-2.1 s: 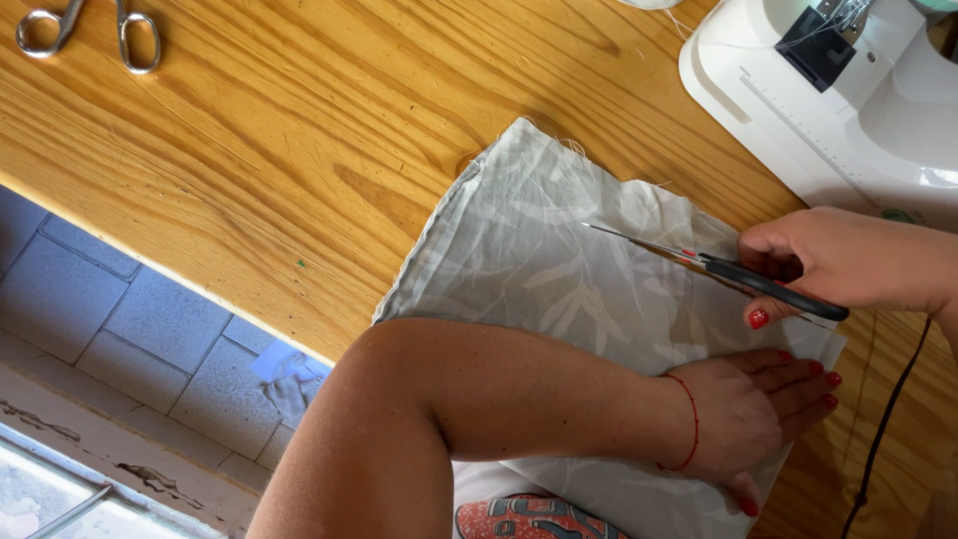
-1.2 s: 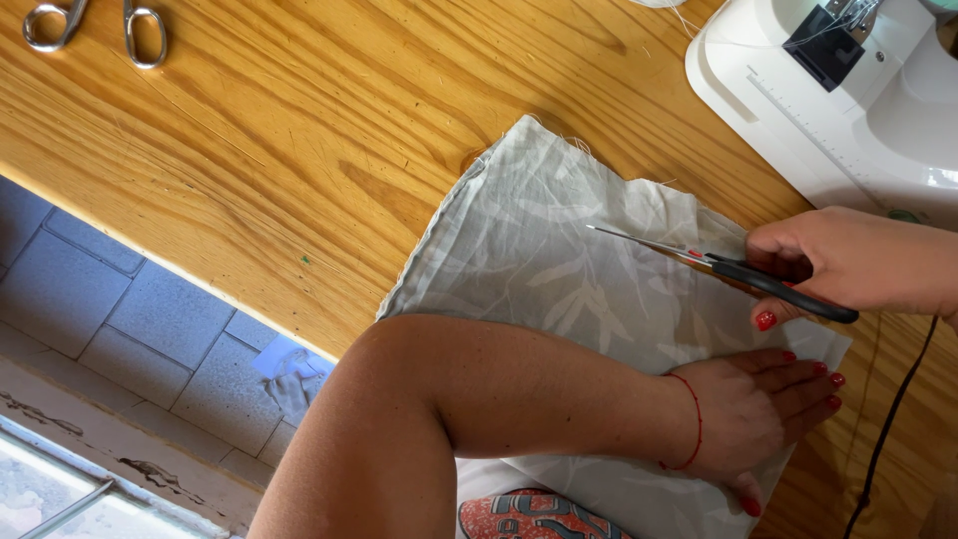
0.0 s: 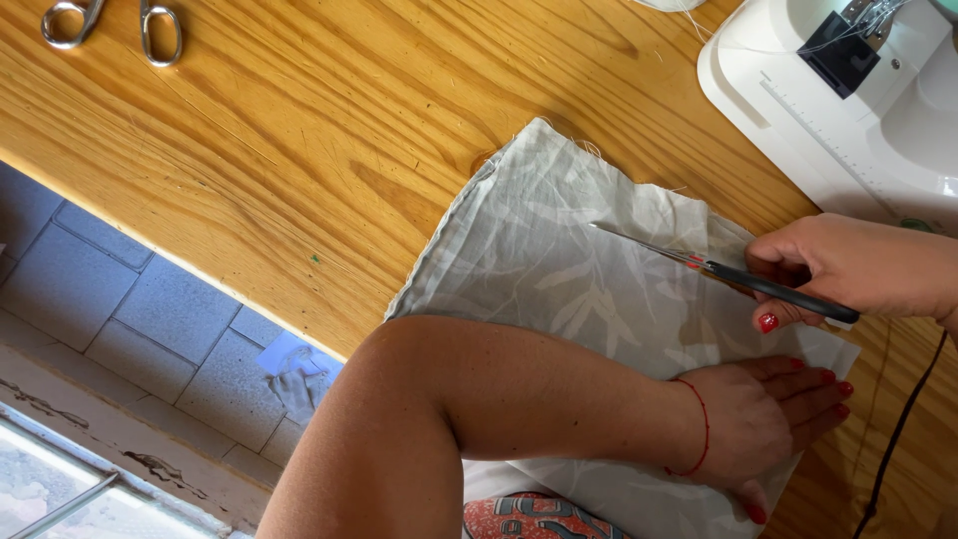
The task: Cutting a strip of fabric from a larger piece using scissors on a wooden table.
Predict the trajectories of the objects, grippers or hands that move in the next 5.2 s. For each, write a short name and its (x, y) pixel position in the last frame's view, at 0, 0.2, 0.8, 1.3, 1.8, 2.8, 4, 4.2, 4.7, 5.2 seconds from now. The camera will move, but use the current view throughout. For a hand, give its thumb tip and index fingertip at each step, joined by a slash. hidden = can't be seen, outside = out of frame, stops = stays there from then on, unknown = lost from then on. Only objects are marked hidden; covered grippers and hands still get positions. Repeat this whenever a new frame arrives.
black and red handled scissors: (707, 266) (706, 267) (693, 260) (684, 253) (672, 247) (656, 237) (631, 228) (631, 230) (633, 230) (623, 226)
pale grey leaf-print fabric: (609, 313) (609, 312) (610, 314) (612, 315) (615, 317) (623, 317) (633, 321) (635, 323) (636, 322) (648, 365)
left hand: (758, 523)/(843, 413) (758, 523)/(844, 412) (762, 524)/(845, 412) (762, 523)/(844, 412) (763, 525)/(846, 414) (774, 520)/(852, 415) (780, 511)/(859, 414) (780, 510)/(861, 416) (780, 507)/(866, 421) (560, 287)/(562, 285)
right hand: (742, 327)/(794, 300) (742, 329)/(777, 308) (729, 320)/(780, 293) (720, 317)/(768, 287) (709, 314)/(761, 280) (697, 303)/(739, 283) (666, 294)/(704, 280) (664, 297)/(707, 281) (673, 291)/(694, 291) (660, 278)/(680, 287)

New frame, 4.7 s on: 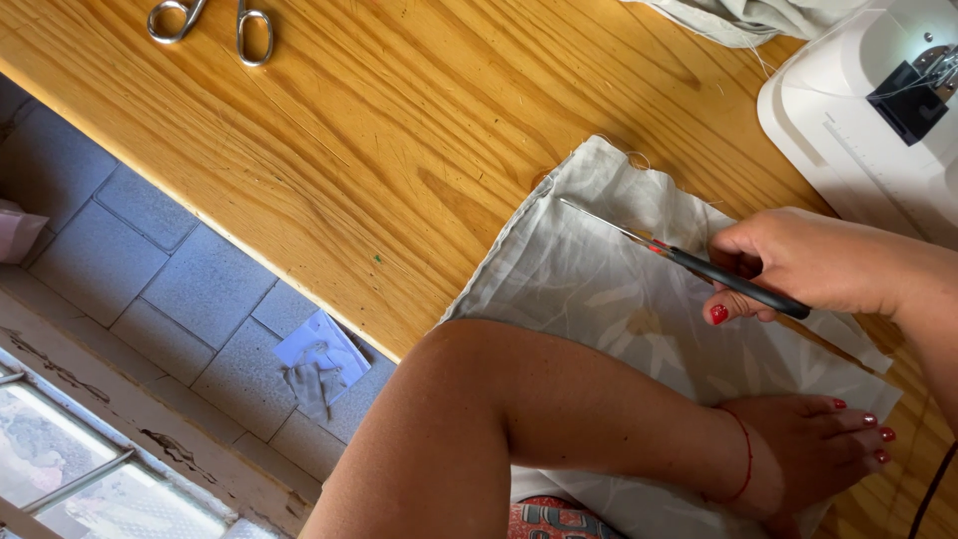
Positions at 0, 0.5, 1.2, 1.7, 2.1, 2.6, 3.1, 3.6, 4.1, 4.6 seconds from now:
black and red handled scissors: (669, 252) (660, 247) (662, 261) (664, 264) (659, 260) (661, 261) (661, 265) (659, 261) (644, 256) (633, 254)
pale grey leaf-print fabric: (656, 343) (676, 386) (639, 377) (638, 372) (640, 373) (641, 370) (634, 370) (633, 372) stops
left hand: outside/(888, 462) (594, 302)/(596, 300) (532, 204)/(502, 208) (514, 210)/(496, 212) (521, 213)/(518, 195) (531, 211)/(511, 216) (552, 204)/(549, 210) (555, 215)/(554, 216) (565, 224)/(560, 221) (564, 231)/(553, 227)
right hand: (705, 315)/(727, 317) (694, 301)/(714, 311) (706, 312)/(719, 326) (717, 315)/(715, 324) (720, 303)/(704, 318) (721, 323)/(707, 322) (686, 334)/(702, 325) (666, 345)/(722, 312) (657, 337)/(694, 308) (642, 343)/(696, 299)

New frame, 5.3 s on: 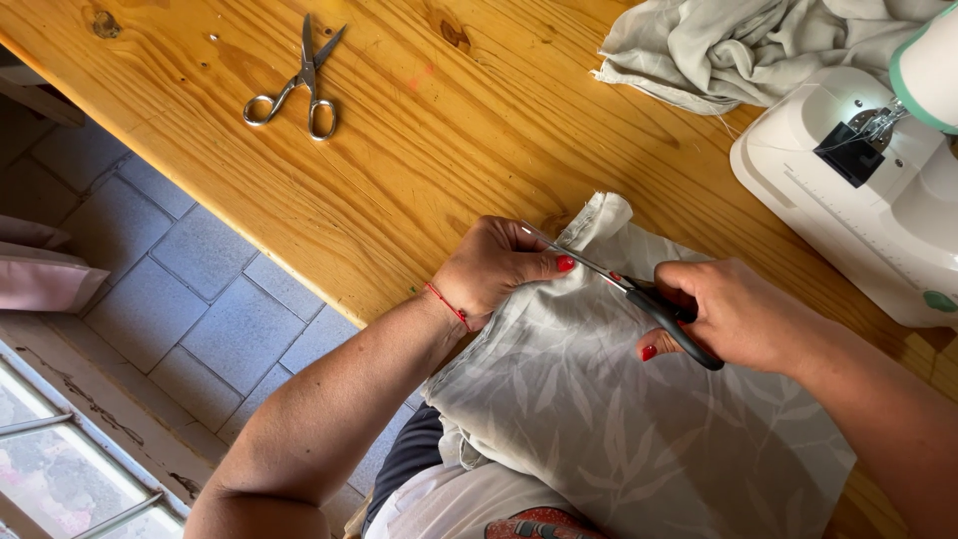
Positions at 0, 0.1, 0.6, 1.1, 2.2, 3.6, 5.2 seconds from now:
black and red handled scissors: (626, 284) (625, 284) (610, 279) (665, 142) (645, 130) stops
pale grey leaf-print fabric: (633, 392) (632, 392) (631, 397) (632, 396) (627, 395) (632, 430) (716, 375)
left hand: (574, 270)/(565, 264) (574, 270)/(565, 265) (578, 273)/(572, 265) (535, 243)/(541, 233) (498, 240)/(499, 232) (465, 272)/(481, 292) outside
right hand: (631, 356)/(690, 316) (630, 358)/(688, 317) (606, 354)/(659, 318) (656, 206)/(702, 207) (836, 405)/(850, 410) (888, 446)/(900, 470) (833, 99)/(844, 65)

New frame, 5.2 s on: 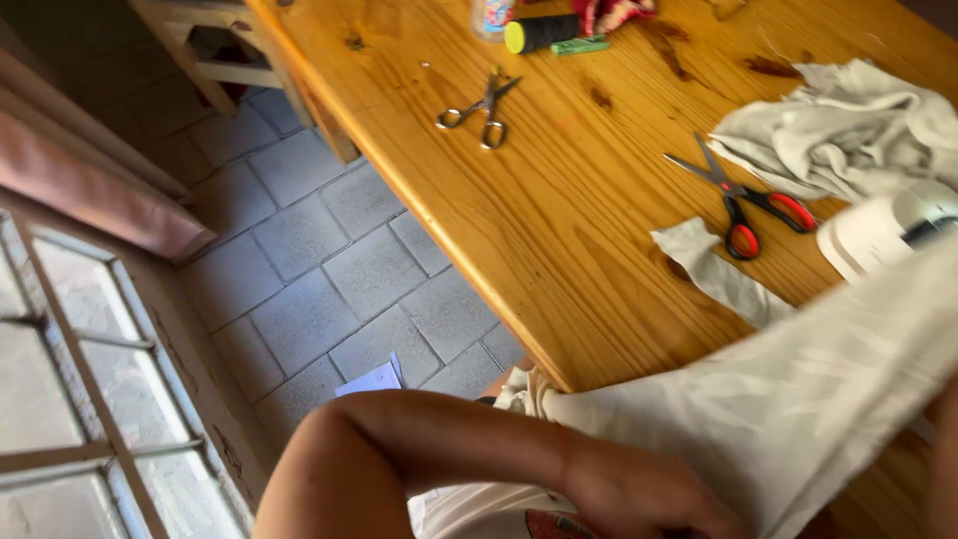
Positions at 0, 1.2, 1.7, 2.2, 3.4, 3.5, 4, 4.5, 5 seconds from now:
pale grey leaf-print fabric: (771, 404) (708, 425) (809, 480) (710, 453) (698, 432) (692, 423) (716, 446) (718, 438) (716, 388)
left hand: outside (814, 273)/(802, 280) (679, 273)/(621, 286) (596, 272)/(589, 288) (591, 259)/(585, 252) (584, 241)/(581, 237) (615, 233)/(617, 241) (619, 227)/(620, 238) (782, 498)/(798, 469)
right hand: (891, 202)/(902, 179) (706, 538)/(717, 519) outside (935, 532)/(922, 537) (926, 537)/(931, 538) (911, 537)/outside outside outside (819, 496)/(831, 479)

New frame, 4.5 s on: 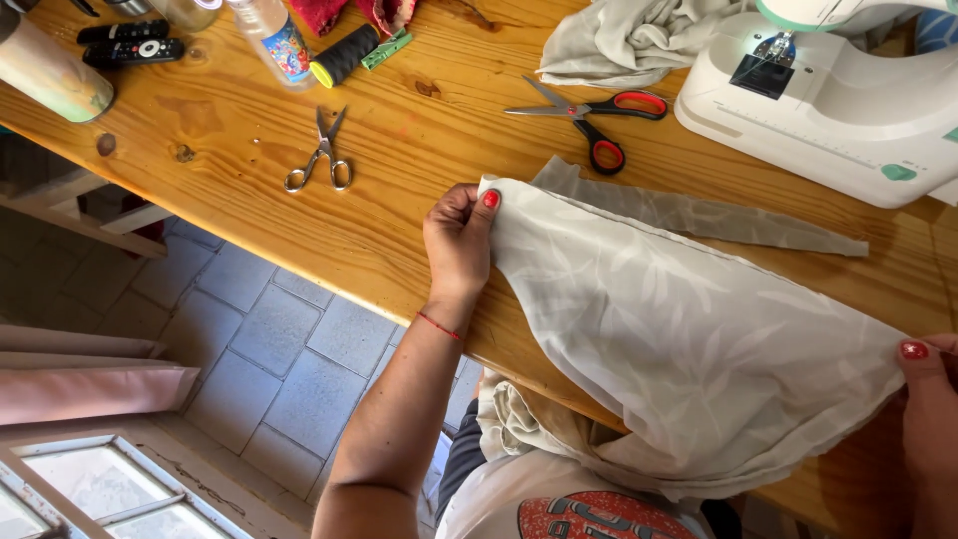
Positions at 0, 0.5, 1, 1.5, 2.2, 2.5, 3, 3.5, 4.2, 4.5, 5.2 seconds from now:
pale grey leaf-print fabric: (681, 337) (622, 305) (533, 327) (601, 334) (593, 330) (603, 332) (585, 328) (569, 323) (579, 344) (580, 336) (593, 337)
left hand: (494, 191)/(500, 201) (717, 380)/(722, 345) (471, 291)/(467, 248) (449, 227)/(433, 242) (454, 223)/(443, 227) (461, 217)/(454, 218) (443, 216)/(439, 213) (420, 207)/(421, 217) (456, 222)/(443, 218) (442, 218)/(433, 223) (453, 220)/(454, 223)
right hand: (912, 342)/(918, 346) (747, 363)/(753, 341) (648, 314)/(648, 306) (836, 320)/(853, 273) (751, 365)/(796, 311) (802, 282)/(825, 285) (794, 271)/(824, 278) (779, 273)/(805, 289) (786, 327)/(826, 318) (671, 371)/(717, 279) (719, 351)/(754, 268)

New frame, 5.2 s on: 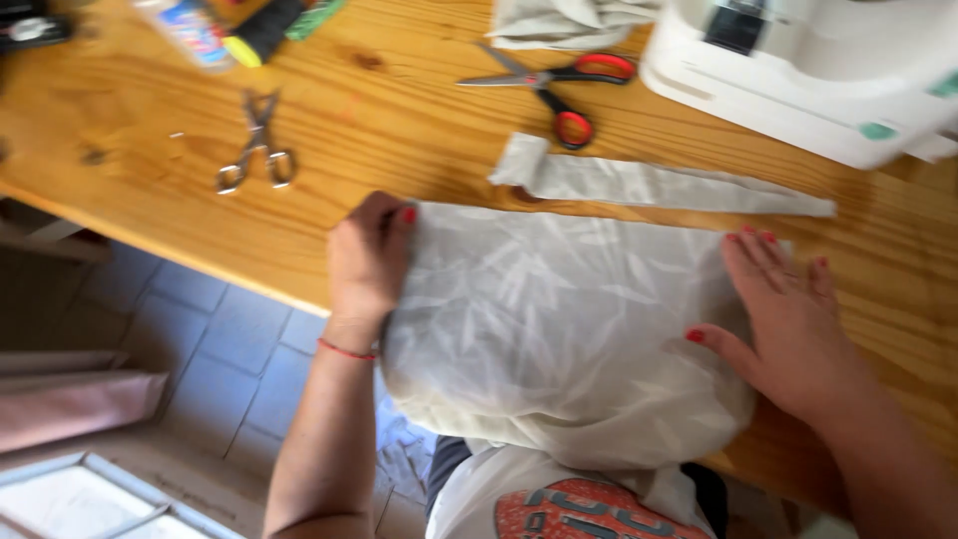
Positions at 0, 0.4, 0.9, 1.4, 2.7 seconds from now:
pale grey leaf-print fabric: (566, 329) (571, 349) (589, 376) (581, 378) (635, 333)
left hand: (406, 215)/(408, 217) (468, 255)/(467, 268) (525, 300)/(523, 304) (514, 299)/(520, 304) (509, 362)/(516, 371)
right hand: (693, 331)/(726, 243) (610, 310)/(607, 229) (573, 289)/(580, 272) (567, 306)/(557, 261) (741, 78)/(747, 75)

